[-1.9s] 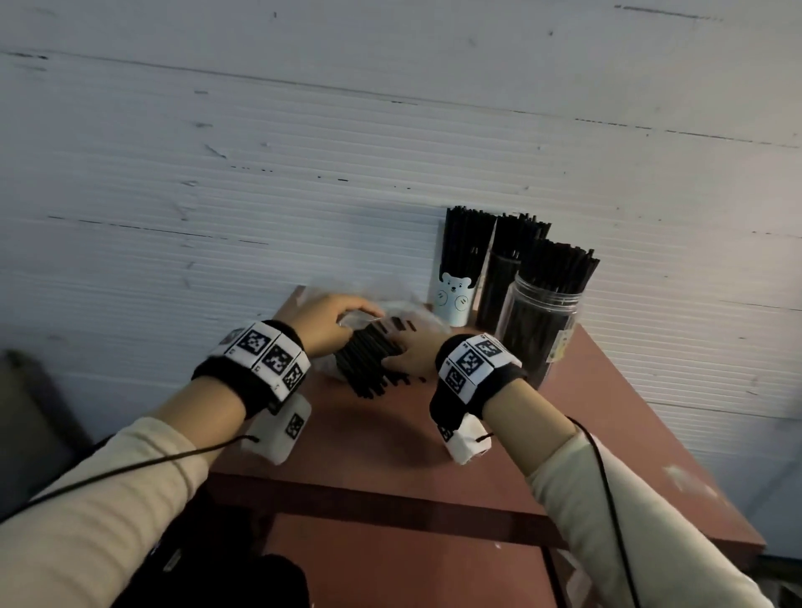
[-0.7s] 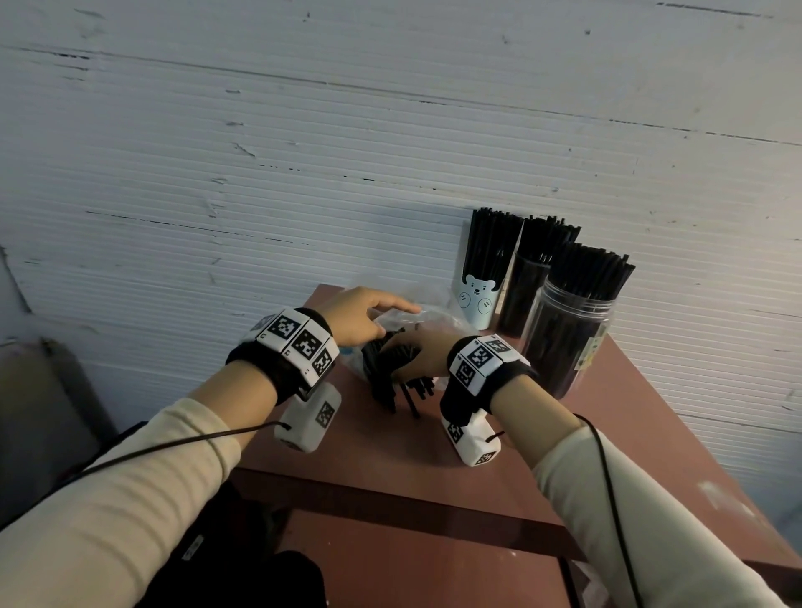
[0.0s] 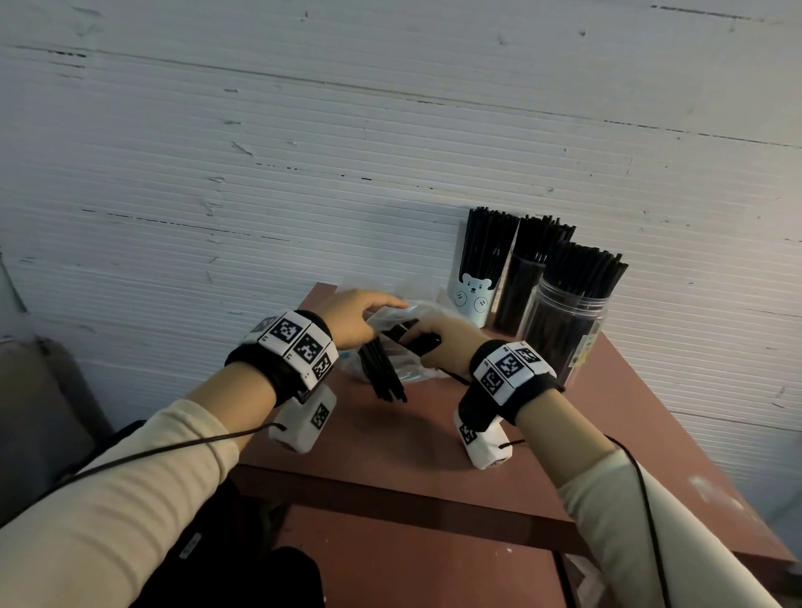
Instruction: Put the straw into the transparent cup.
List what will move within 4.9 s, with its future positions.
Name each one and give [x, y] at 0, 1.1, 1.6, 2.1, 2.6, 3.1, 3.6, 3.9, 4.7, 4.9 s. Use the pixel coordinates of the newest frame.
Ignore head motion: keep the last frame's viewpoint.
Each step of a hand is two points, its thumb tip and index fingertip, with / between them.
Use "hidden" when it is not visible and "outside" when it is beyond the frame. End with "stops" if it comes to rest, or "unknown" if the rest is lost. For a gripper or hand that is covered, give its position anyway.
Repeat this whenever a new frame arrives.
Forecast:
bundle of black straws: [414, 338] [530, 331] [519, 352] [551, 335] [677, 202] [634, 200] [645, 201] [637, 214] [606, 255] [602, 270]
transparent plastic jar: [561, 332] [561, 332] [561, 332] [561, 332] [585, 340] [579, 335] [585, 342] stops
left hand: [367, 329]/[409, 303] [575, 342]/[556, 354] [553, 362]/[536, 381] [554, 369]/[548, 340] [620, 307]/[551, 221] [586, 325]/[585, 276] [609, 289]/[584, 267] [604, 300]/[576, 269] [591, 316]/[586, 289] [593, 314]/[584, 287]
right hand: [424, 356]/[404, 343] [540, 264]/[518, 244] [503, 297]/[499, 267] [525, 329]/[527, 328] [656, 176]/[655, 195] [613, 182]/[616, 198] [619, 187]/[621, 208] [608, 201]/[618, 224] [617, 214]/[611, 188] [611, 243]/[603, 215]

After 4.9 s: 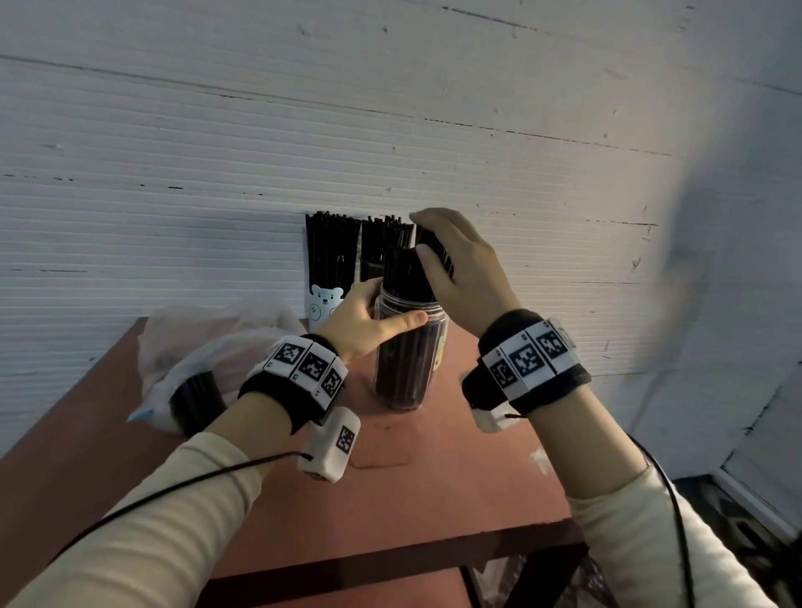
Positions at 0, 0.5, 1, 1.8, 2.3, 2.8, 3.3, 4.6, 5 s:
bundle of black straws: [422, 270] [411, 286] hidden hidden hidden hidden hidden hidden hidden
bundle of black straws: [197, 402] [197, 402] [197, 402] [205, 424] [226, 412] [222, 419] [238, 408] [340, 362] [337, 362]
clear plastic zip bag: [205, 359] [205, 359] [205, 359] [223, 357] [217, 364] [216, 364] [218, 367] [199, 360] [199, 360]
transparent plastic jar: [409, 352] [408, 359] [384, 371] stops
left hand: [425, 314]/[415, 287] [420, 315]/[395, 285] [422, 308]/[389, 267] [181, 370]/[219, 354] [185, 377]/[223, 350] [178, 374]/[218, 349] [188, 379]/[224, 353] [379, 356]/[368, 383] [393, 378]/[371, 399]
right hand: [424, 242]/[414, 213] [414, 259]/[404, 240] [411, 245]/[410, 212] [154, 444]/[154, 411] [222, 451]/[190, 397] [197, 439]/[160, 414] [219, 440]/[197, 416] [321, 287]/[315, 287] [316, 312]/[303, 292]

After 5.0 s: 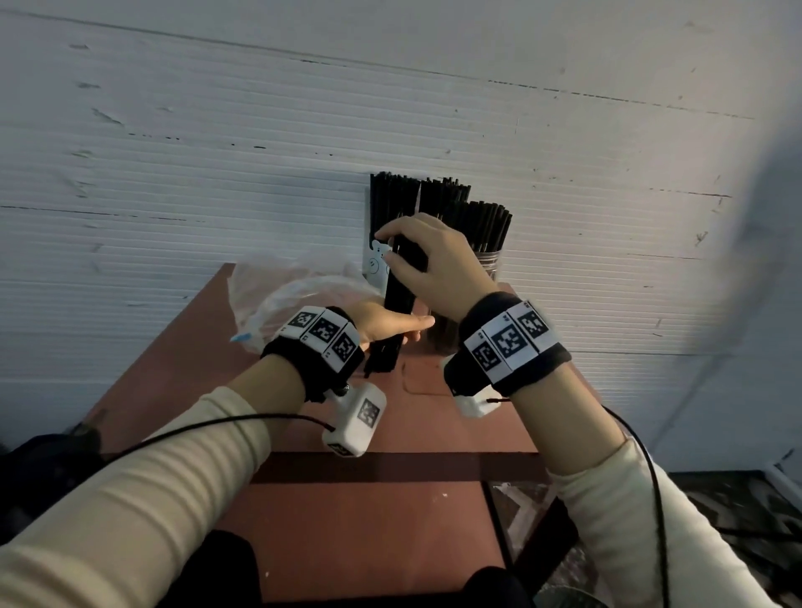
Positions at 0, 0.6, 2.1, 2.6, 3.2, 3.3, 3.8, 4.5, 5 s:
bundle of black straws: [396, 305] [448, 292] [524, 151] [528, 156] [520, 154] [517, 157] [505, 180] [498, 178] [495, 178]
transparent plastic jar: [449, 328] hidden [464, 300] stops
left hand: [448, 316]/[425, 338] [460, 327]/[460, 320] [495, 246]/[479, 228] [480, 252]/[480, 238] [480, 260]/[482, 230] [481, 256]/[481, 231] [490, 271]/[470, 228] [480, 268]/[453, 230] [481, 266]/[457, 232]
right hand: [388, 250]/[377, 233] [415, 281]/[433, 288] [502, 132]/[512, 163] [507, 134]/[517, 165] [495, 140]/[509, 169] [492, 143]/[509, 171] [474, 174]/[500, 201] [504, 118]/[516, 66] [514, 120]/[541, 55]

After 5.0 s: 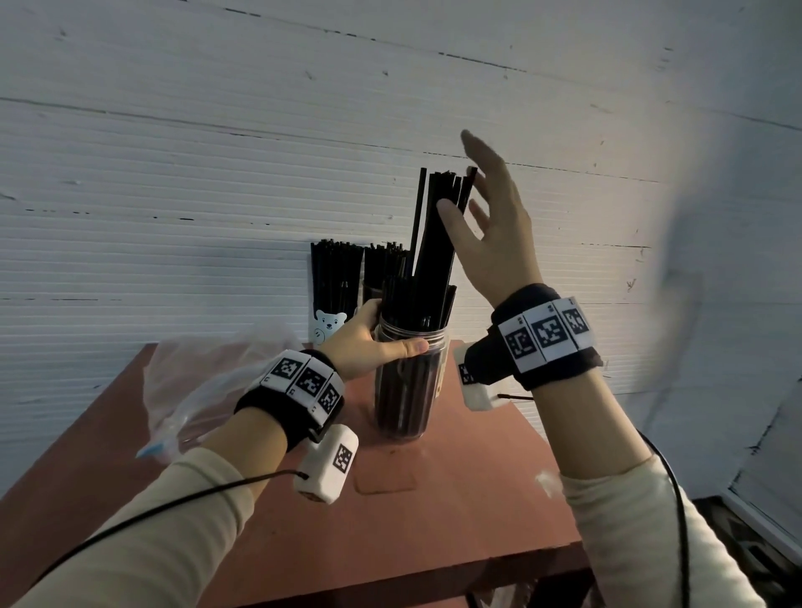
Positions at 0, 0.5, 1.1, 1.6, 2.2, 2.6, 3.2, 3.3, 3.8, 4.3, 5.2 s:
bundle of black straws: [434, 257] [436, 257] [422, 298] [419, 312] hidden hidden hidden hidden hidden hidden hidden
left hand: [429, 343]/[403, 303] [429, 344]/[403, 303] [430, 343]/[400, 302] [427, 342]/[399, 304] [424, 342]/[395, 303] [423, 342]/[396, 303] [423, 343]/[398, 303] [421, 343]/[397, 303] [404, 344]/[388, 313] [419, 347]/[387, 313] [412, 345]/[386, 312]
right hand: [447, 202]/[466, 142] [444, 199]/[437, 176] [429, 273]/[422, 254] [439, 291]/[422, 269] [442, 285]/[446, 289] [445, 296]/[443, 296] [446, 288]/[444, 289] [447, 290]/[445, 290] [465, 299]/[458, 296] [439, 255]/[438, 264] [439, 267]/[435, 267]

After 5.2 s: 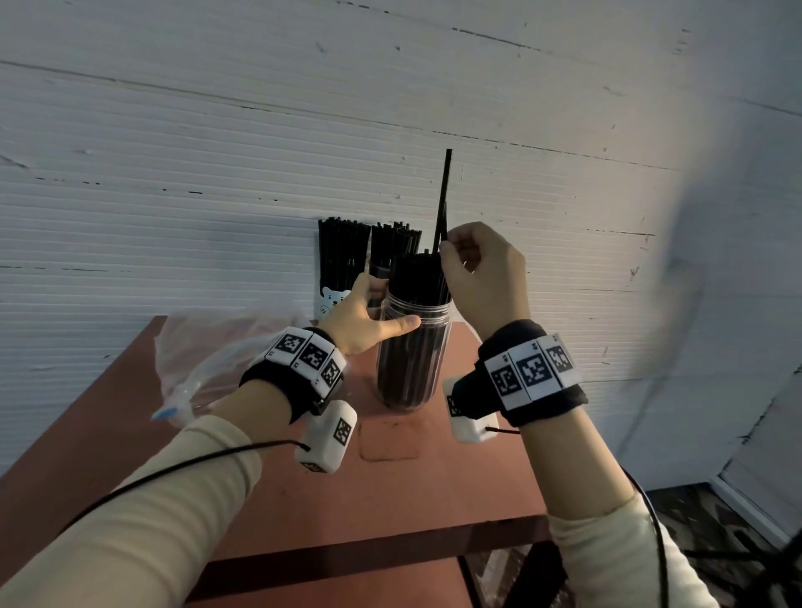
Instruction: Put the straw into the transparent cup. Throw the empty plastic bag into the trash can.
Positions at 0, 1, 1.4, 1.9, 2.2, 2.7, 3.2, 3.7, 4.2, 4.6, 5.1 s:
clear plastic zip bag: [211, 356] [211, 356] [211, 356] [211, 356] [211, 356] [211, 356] [211, 356] [211, 356] [211, 356] [211, 356] [262, 366]
transparent plastic jar: [412, 352] [411, 354] [409, 357] [414, 355] [414, 355] [414, 353] [421, 347] [457, 313] [442, 294] stops
blue bear cup with straws: [332, 300] [332, 300] [332, 300] [332, 300] [332, 300] [332, 300] [332, 300] [347, 306] [348, 309] [340, 315] [340, 315]
left hand: [418, 320]/[392, 289] [423, 321]/[391, 288] [423, 320]/[390, 289] [423, 320]/[392, 287] [424, 320]/[391, 288] [418, 317]/[397, 287] [406, 308]/[404, 293] [368, 274]/[321, 262] [365, 281]/[331, 283] [338, 273]/[323, 256] [242, 350]/[261, 329]
right hand: [447, 243]/[444, 243] [436, 218]/[441, 205] [445, 248]/[443, 247] [445, 234]/[450, 198] [438, 247]/[436, 244] [433, 283]/[456, 226] [416, 310]/[445, 277] [451, 280]/[480, 268] [438, 267]/[467, 257] [413, 298]/[430, 310] [287, 384]/[279, 372]

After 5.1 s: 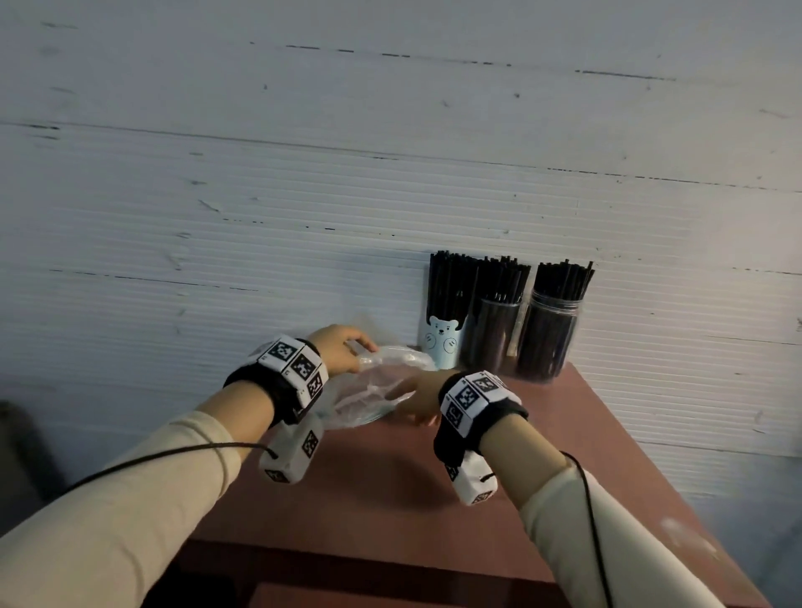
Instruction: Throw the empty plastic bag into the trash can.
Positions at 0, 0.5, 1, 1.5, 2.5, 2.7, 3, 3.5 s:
clear plastic zip bag: [373, 385] [411, 325] [442, 324] [431, 322] [455, 324] [459, 328] [462, 329] [458, 341]
left hand: [359, 368]/[376, 351] [401, 306]/[405, 288] [466, 314]/[474, 299] [385, 316]/[379, 299] [457, 338]/[472, 303] [458, 342]/[470, 303] [452, 336]/[440, 272] [479, 370]/[455, 274]
right hand: [395, 405]/[387, 392] [430, 331]/[434, 289] [443, 346]/[454, 282] [462, 349]/[473, 281] [449, 322]/[465, 263] [474, 331]/[473, 282] [477, 331]/[489, 274] [451, 333]/[467, 274]

